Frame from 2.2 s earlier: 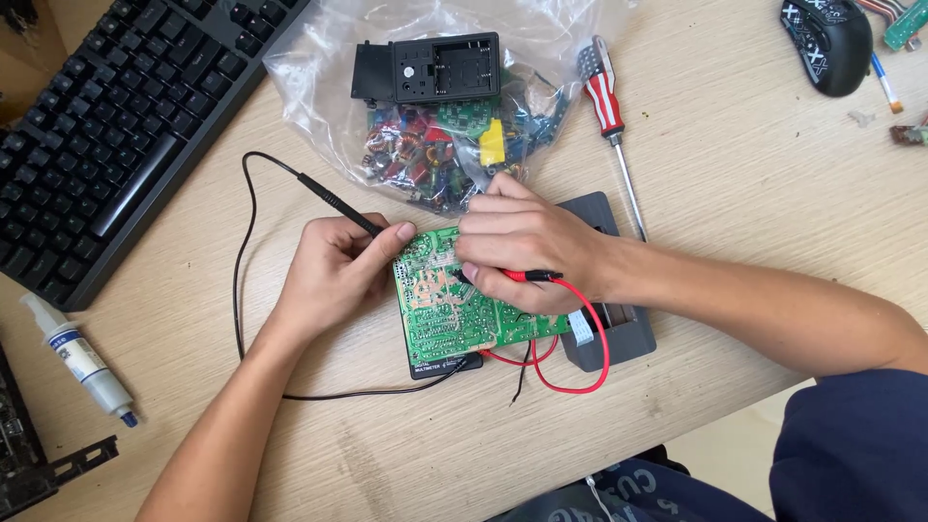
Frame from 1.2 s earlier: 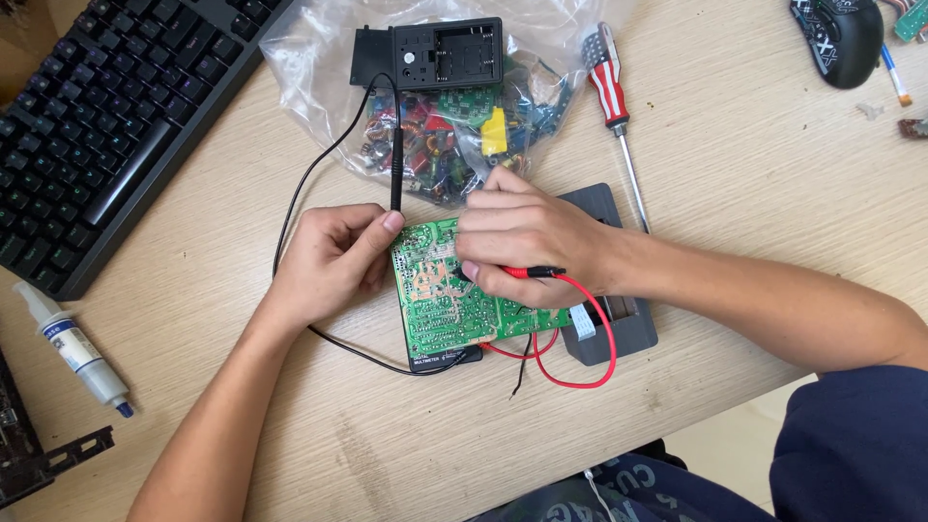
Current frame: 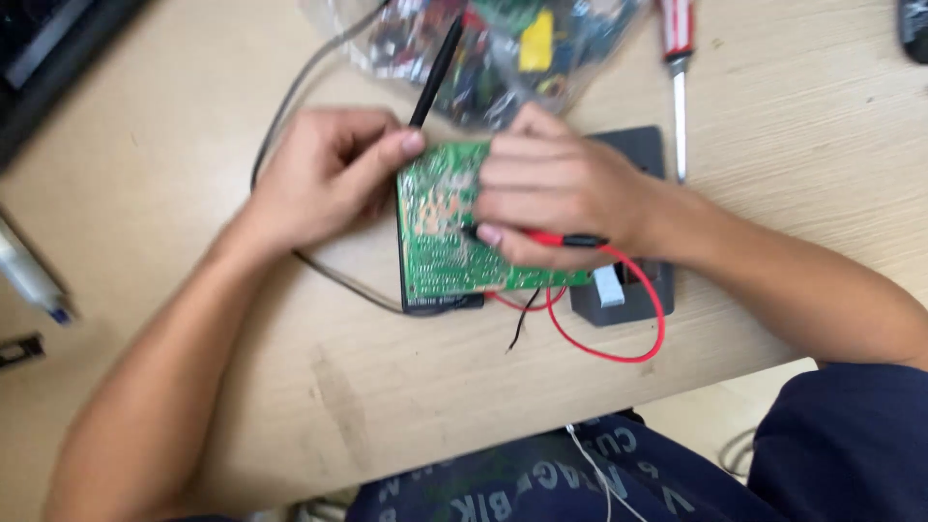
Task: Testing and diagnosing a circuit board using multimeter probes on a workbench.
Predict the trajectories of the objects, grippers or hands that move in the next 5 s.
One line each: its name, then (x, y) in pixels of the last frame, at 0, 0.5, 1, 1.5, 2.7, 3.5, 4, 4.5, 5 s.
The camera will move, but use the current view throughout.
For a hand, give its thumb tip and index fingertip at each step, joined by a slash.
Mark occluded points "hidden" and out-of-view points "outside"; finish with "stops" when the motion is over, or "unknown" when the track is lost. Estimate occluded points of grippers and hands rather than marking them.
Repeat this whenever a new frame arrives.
black multimeter probe: (434, 78) (387, 123) (388, 128) (391, 121) (398, 72) (401, 81) stops
red multimeter probe: (539, 236) (523, 218) (526, 231) (521, 217) (559, 214) (561, 218) (571, 221) stops
left hand: (422, 137)/(379, 190) (415, 142)/(366, 192) (417, 148)/(363, 197) (418, 147)/(360, 195) (395, 143)/(383, 205) (400, 141)/(390, 196) (396, 142)/(385, 200) (395, 140)/(382, 199) (395, 146)/(377, 196)
right hand: (485, 219)/(488, 229) (460, 206)/(468, 207) (464, 212)/(473, 215) (460, 200)/(473, 209) (509, 196)/(516, 204) (507, 201)/(510, 210) (515, 202)/(534, 220) stops

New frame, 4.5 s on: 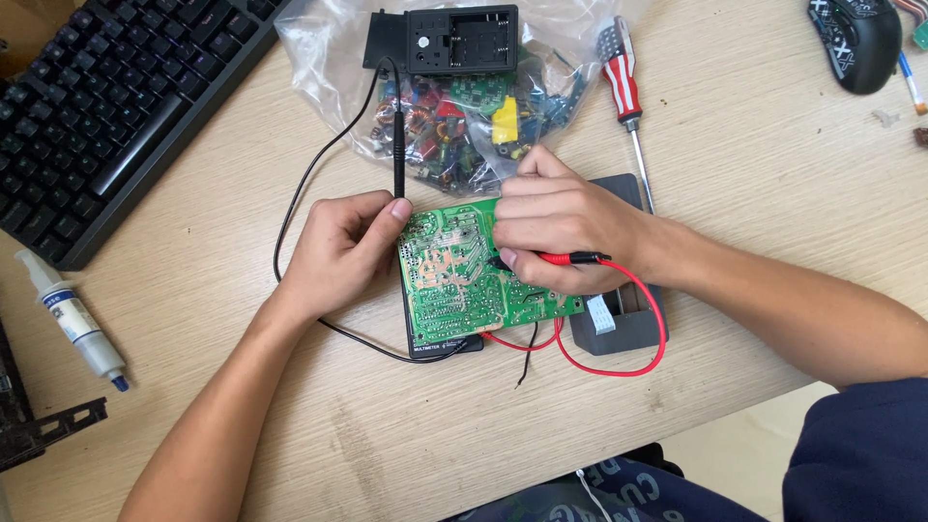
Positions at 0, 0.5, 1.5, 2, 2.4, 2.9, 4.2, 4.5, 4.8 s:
red multimeter probe: (551, 258) (552, 258) (542, 232) (550, 44) (549, 51) (643, 73) (631, 167) (601, 171) (601, 177)
black battery housing with small circuit board: (461, 41) (461, 41) (461, 41) (461, 41) (465, 62) (533, 185) (474, 250) (465, 250) (462, 243)
left hand: (402, 203)/(392, 253) (403, 208)/(389, 251) (399, 205)/(399, 240) (406, 206)/(371, 245) (407, 205)/(370, 246) (354, 175)/(348, 181) (468, 330)/(424, 201) (459, 325)/(422, 211) (418, 262)/(435, 196)
right hand: (500, 245)/(518, 259) (498, 247)/(519, 259) (490, 233)/(480, 229) (487, 91)/outside (507, 90)/(505, 76) (576, 104)/(556, 113) (548, 271)/(540, 158) (540, 272)/(501, 199) (550, 263)/(508, 210)

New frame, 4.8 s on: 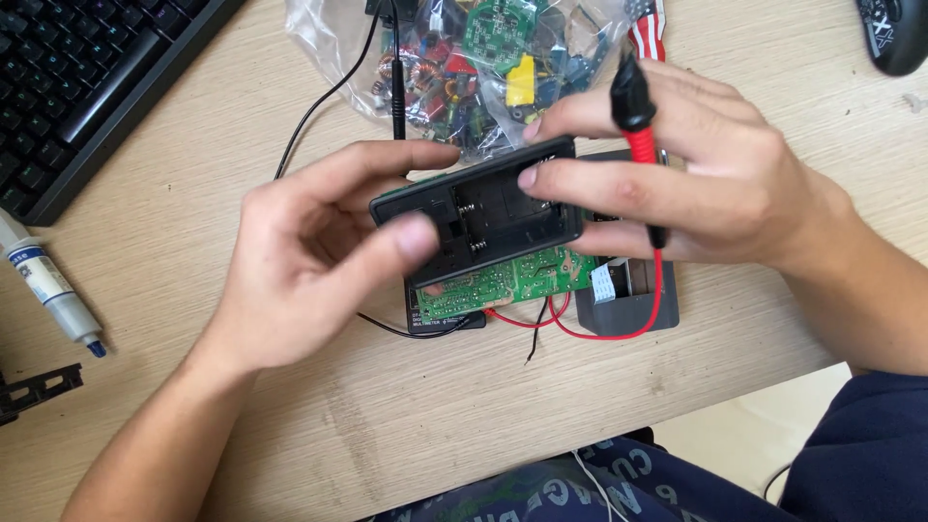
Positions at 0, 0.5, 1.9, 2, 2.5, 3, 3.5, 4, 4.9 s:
red multimeter probe: (642, 145) (621, 176) (607, 183) (607, 183) (612, 177) (626, 164) (622, 160) (629, 151) (548, 284)
black battery housing with small circuit board: (478, 213) (476, 228) (480, 237) (482, 236) (481, 232) (492, 223) (489, 217) (489, 217) (490, 201)
left hand: (430, 232)/(449, 159) (433, 224)/(440, 196) (409, 237)/(442, 199) (410, 235)/(444, 200) (415, 231)/(449, 194) (474, 281)/(452, 177) (475, 274)/(449, 170) (479, 271)/(451, 168) (480, 239)/(453, 171)
right hand: (577, 239)/(531, 178) (575, 251)/(527, 199) (570, 260)/(533, 201) (574, 265)/(534, 202) (577, 257)/(532, 193) (586, 263)/(553, 192) (569, 255)/(544, 187) (579, 261)/(562, 185) (524, 287)/(492, 266)

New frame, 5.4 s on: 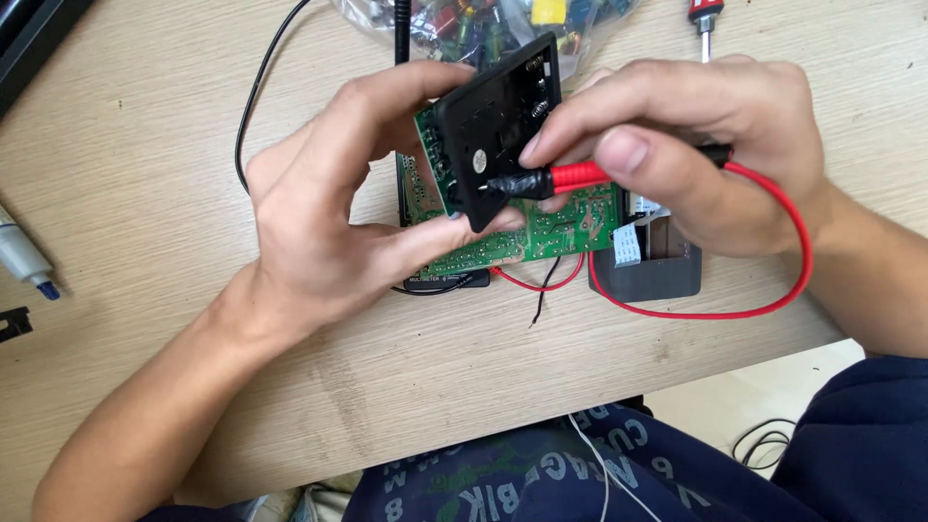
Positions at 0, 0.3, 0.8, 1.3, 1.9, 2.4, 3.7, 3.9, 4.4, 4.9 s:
black multimeter probe: (402, 26) (402, 26) (402, 26) (402, 26) (402, 26) (402, 26) (402, 26) (402, 26) (402, 26) (330, 24)
red multimeter probe: (587, 174) (598, 170) (600, 158) (687, 50) (619, 203) (623, 189) (669, 128) (625, 72) outside outside
black battery housing with small circuit board: (496, 130) (486, 146) (485, 120) (491, 154) (458, 117) (450, 106) (458, 128) (486, 141) (560, 20) outside
left hand: (512, 222)/(450, 81) (512, 217)/(459, 95) (489, 204)/(474, 98) (512, 222)/(458, 73) (522, 154)/(443, 40) (511, 142)/(439, 38) (509, 167)/(452, 46) (513, 204)/(468, 60) (459, 135)/(416, 28) (372, 85)/(355, 138)
right hand: (603, 135)/(541, 149) (597, 133)/(551, 149) (595, 129)/(553, 137) (778, 61)/(629, 60) (600, 217)/(564, 160) (601, 194)/(565, 147) (639, 200)/(594, 114) (524, 225)/(548, 24) (545, 105)/outside outside

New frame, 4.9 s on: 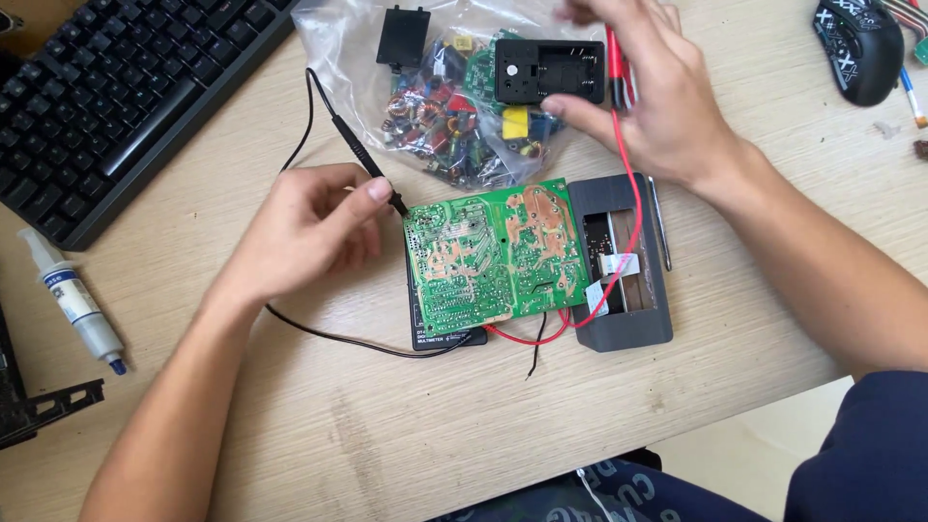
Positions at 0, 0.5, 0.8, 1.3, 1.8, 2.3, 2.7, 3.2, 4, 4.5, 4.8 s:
red multimeter probe: (613, 52) (556, 239) (578, 266) (575, 278) (655, 189) (592, 212) (611, 166) (639, 141) (591, 187) (581, 195) (573, 200)
gray plastic casing with ribbon cables: (618, 262) (618, 262) (618, 262) (618, 262) (618, 262) (618, 262) (617, 247) (615, 207) (600, 222) stops
left hand: (388, 189)/(376, 228) (405, 192)/(392, 251) (404, 198)/(388, 254) (407, 193)/(397, 248) (400, 196)/(404, 233) (399, 192)/(393, 257) (396, 190)/(385, 260) (390, 188)/(390, 243) stops
right hand: (544, 103)/(573, 4) (526, 255)/(514, 247) (540, 278)/(521, 258) (536, 277)/(510, 263) (615, 184)/(606, 177) (630, 211)/(571, 202) (596, 227)/(580, 178) (590, 174)/(587, 126) (587, 188)/(580, 179) (585, 195)/(574, 184) (575, 210)/(562, 191)

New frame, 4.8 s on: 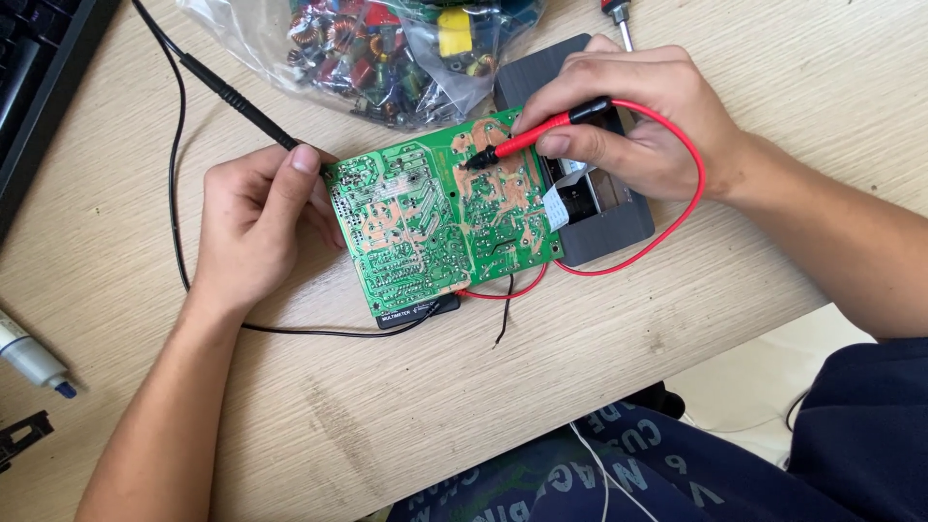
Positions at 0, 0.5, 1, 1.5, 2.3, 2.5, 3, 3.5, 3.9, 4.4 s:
black multimeter probe: (241, 104) (242, 103) (249, 105) (251, 97) (320, 95) (331, 94) (339, 93) (352, 95) stops
red multimeter probe: (536, 133) (528, 138) (504, 202) (509, 145) (514, 146) (509, 151) (511, 157) (510, 160) (503, 154) (504, 161)
left hand: (312, 150)/(328, 217) (312, 150)/(327, 216) (316, 150)/(333, 217) (308, 146)/(331, 216) (322, 159)/(330, 213) (329, 158)/(332, 214) (338, 167)/(341, 206) stops
right hand: (540, 146)/(523, 122) (547, 155)/(519, 125) (562, 206)/(509, 181) (569, 141)/(527, 125) (575, 144)/(530, 129) (560, 152)/(518, 130) (543, 175)/(523, 141) (542, 171)/(520, 140) stops

